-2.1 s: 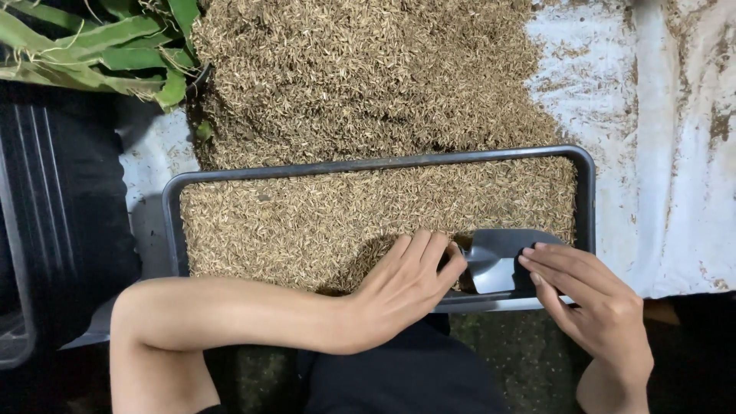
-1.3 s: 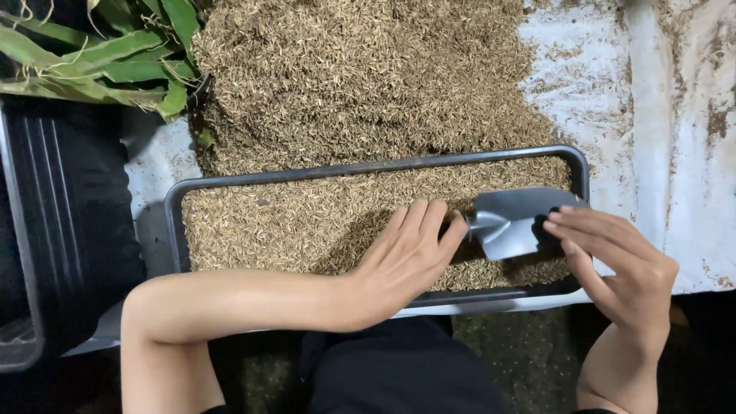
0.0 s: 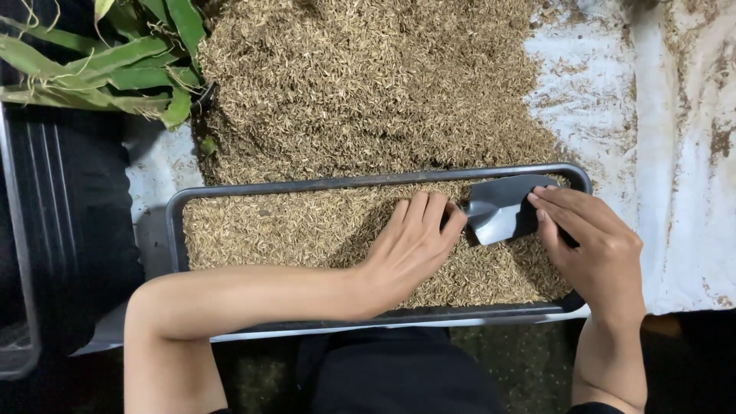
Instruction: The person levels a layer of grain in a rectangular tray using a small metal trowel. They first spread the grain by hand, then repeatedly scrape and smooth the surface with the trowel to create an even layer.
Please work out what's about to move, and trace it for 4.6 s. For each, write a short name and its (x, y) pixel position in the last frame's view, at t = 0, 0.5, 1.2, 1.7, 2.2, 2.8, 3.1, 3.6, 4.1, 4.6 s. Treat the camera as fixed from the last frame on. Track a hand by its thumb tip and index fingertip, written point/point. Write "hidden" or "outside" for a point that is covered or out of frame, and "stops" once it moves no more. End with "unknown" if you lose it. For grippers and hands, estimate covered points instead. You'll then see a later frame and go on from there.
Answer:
small dark metal trowel: (485, 210) (481, 213) (483, 215) (485, 214) (482, 213) (481, 233) (488, 255) (486, 263) (479, 274) (476, 277)
left hand: (403, 227)/(447, 212) (402, 225)/(444, 210) (406, 230)/(442, 216) (421, 225)/(444, 215) (421, 225)/(444, 216) (422, 243)/(447, 232) (437, 258)/(451, 251) (433, 264)/(447, 262) (406, 276)/(445, 271) (388, 279)/(439, 279)
right hand: (541, 209)/(530, 198) (612, 225)/(613, 189) (565, 229)/(565, 184) (556, 237)/(555, 191) (556, 219)/(550, 183) (532, 264)/(521, 226) (540, 293)/(522, 251) (545, 297)/(520, 261) (537, 307)/(512, 272) (540, 311)/(512, 277)

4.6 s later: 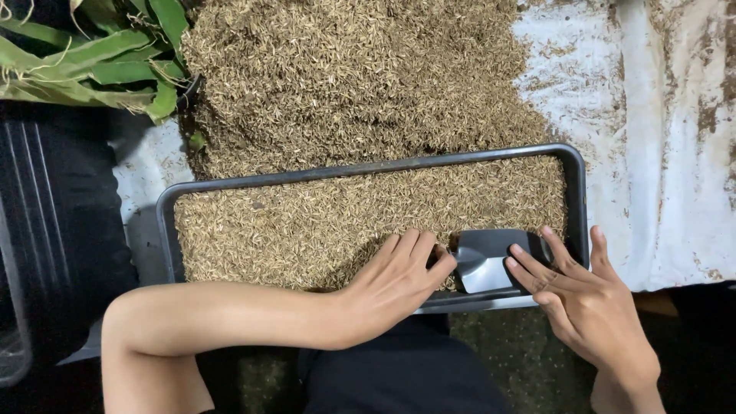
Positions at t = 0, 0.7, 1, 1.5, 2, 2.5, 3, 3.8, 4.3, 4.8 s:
small dark metal trowel: (474, 261) (481, 241) (479, 217) (482, 195) (480, 198) (484, 227) (483, 249) (476, 260) (565, 177) (512, 156)
left hand: (386, 268)/(437, 265) (405, 244)/(445, 239) (394, 225)/(446, 213) (384, 213)/(449, 194) (384, 214)/(447, 196) (412, 231)/(447, 222) (422, 250)/(442, 248) (414, 263)/(437, 258) (484, 227)/(498, 207) (429, 215)/(468, 193)
right hand: (539, 291)/(510, 260) (551, 265)/(521, 234) (544, 238)/(514, 207) (557, 210)/(523, 182) (555, 211)/(524, 184) (558, 254)/(524, 215) (549, 280)/(517, 241) (553, 294)/(514, 254) (554, 222)/(545, 137) (504, 204)/(521, 161)

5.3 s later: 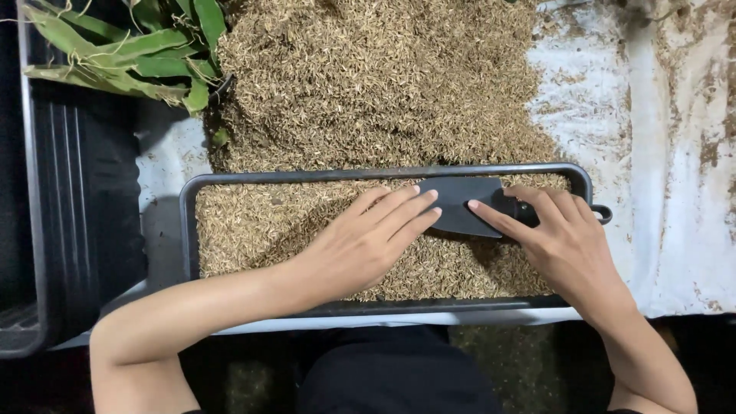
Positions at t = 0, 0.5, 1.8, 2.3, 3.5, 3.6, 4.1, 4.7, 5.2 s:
small dark metal trowel: (489, 208) (490, 208) (491, 242) (485, 267) (435, 225) (435, 225) (427, 207) (405, 213) (379, 208)
left hand: (388, 233)/(433, 211) (416, 262)/(438, 215) (419, 288)/(445, 253) (413, 313)/(436, 284) (382, 275)/(388, 240) (378, 273)/(387, 241) (375, 254)/(386, 217) (355, 260)/(366, 220) (332, 253)/(346, 211)
right hand: (547, 214)/(476, 203) (512, 227)/(474, 200) (553, 255)/(504, 235) (541, 278)/(498, 259) (499, 241)/(450, 218) (495, 241)/(448, 218) (486, 217)/(442, 200) (462, 225)/(420, 204) (442, 225)/(394, 199)

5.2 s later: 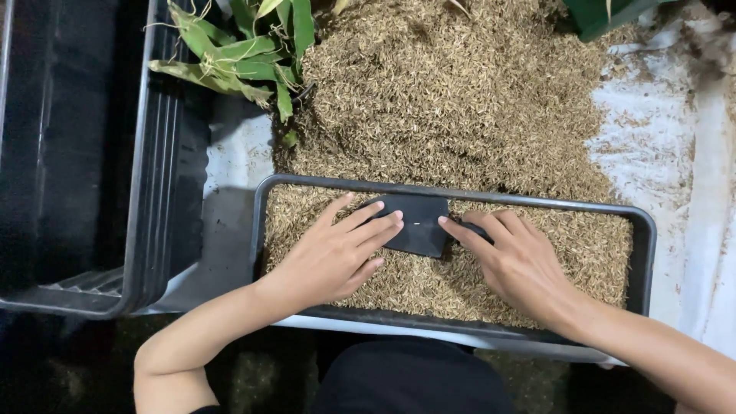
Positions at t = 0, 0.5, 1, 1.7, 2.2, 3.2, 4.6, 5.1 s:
small dark metal trowel: (432, 225) (390, 214) (384, 220) (349, 217) (349, 217) (344, 262) (371, 277) (398, 270)
left hand: (383, 263)/(401, 224) (350, 249)/(361, 216) (340, 253)/(356, 223) (318, 242)/(322, 211) (323, 240)/(325, 209) (316, 281)/(319, 249) (323, 318)/(333, 287) (303, 318)/(318, 290)
right hand: (490, 249)/(447, 218) (454, 233)/(404, 210) (449, 243)/(402, 223) (413, 237)/(362, 217) (406, 233)/(364, 218) (402, 266)/(360, 257) (435, 286)/(393, 277) (463, 281)/(416, 266)

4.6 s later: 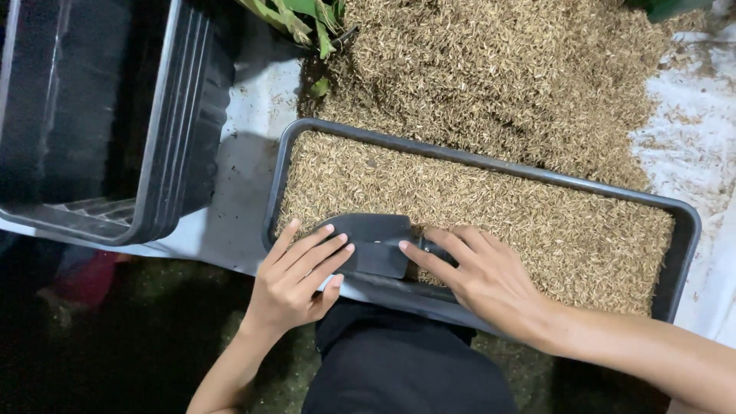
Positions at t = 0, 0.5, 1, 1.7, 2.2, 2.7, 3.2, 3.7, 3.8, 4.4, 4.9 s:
small dark metal trowel: (392, 245) (420, 242) (435, 255) (468, 265) (507, 273) (515, 277) (527, 283) (513, 238) (511, 236) (521, 221) (586, 244)
left hand: (342, 278)/(353, 249) (322, 275)/(339, 249) (392, 284)/(399, 264) (413, 296)/(423, 270) (452, 306)/(464, 275) (462, 309)/(471, 282) (469, 311)/(482, 286) (456, 267)/(468, 236) (456, 267)/(467, 235) (468, 256)/(467, 217) (446, 255)/(453, 193)
right hand: (454, 263)/(414, 248) (485, 261)/(440, 239) (500, 274)/(449, 253) (517, 281)/(479, 263) (559, 290)/(522, 270) (570, 288)/(530, 276) (579, 296)/(538, 284) (559, 262)/(524, 235) (561, 263)/(524, 236) (561, 251)/(536, 221) (616, 270)/(612, 245)

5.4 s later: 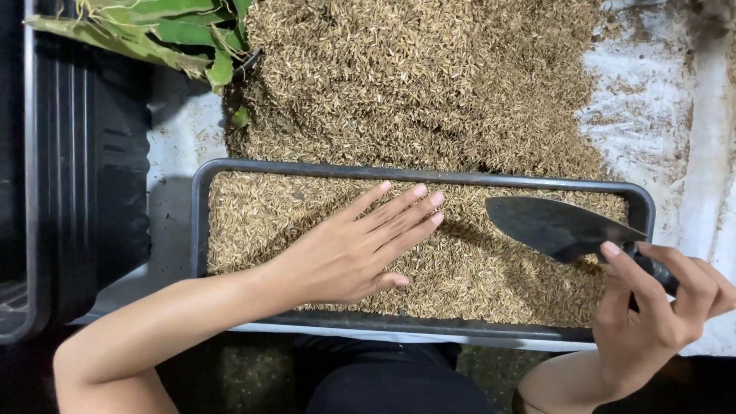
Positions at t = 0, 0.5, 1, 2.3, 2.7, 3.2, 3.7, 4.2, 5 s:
small dark metal trowel: (581, 238) (606, 232) (612, 227) (716, 237) (488, 228) (459, 209) (509, 202) (374, 188) outside
left hand: (413, 285)/(440, 219) (408, 282)/(442, 232) (408, 284)/(444, 239) (194, 172)/(208, 146) (197, 174)/(211, 146) (202, 174)/(214, 145) (200, 175)/(216, 147) (200, 172)/(217, 143) (224, 171)/(253, 150)
right hand: (625, 244)/(610, 244) (640, 252)/(645, 241) (637, 255)/(654, 237) (703, 284)/outside (500, 273)/(524, 245) (467, 259)/(488, 233) (509, 256)/(536, 236) (393, 238)/(405, 211) (700, 274)/(734, 269)

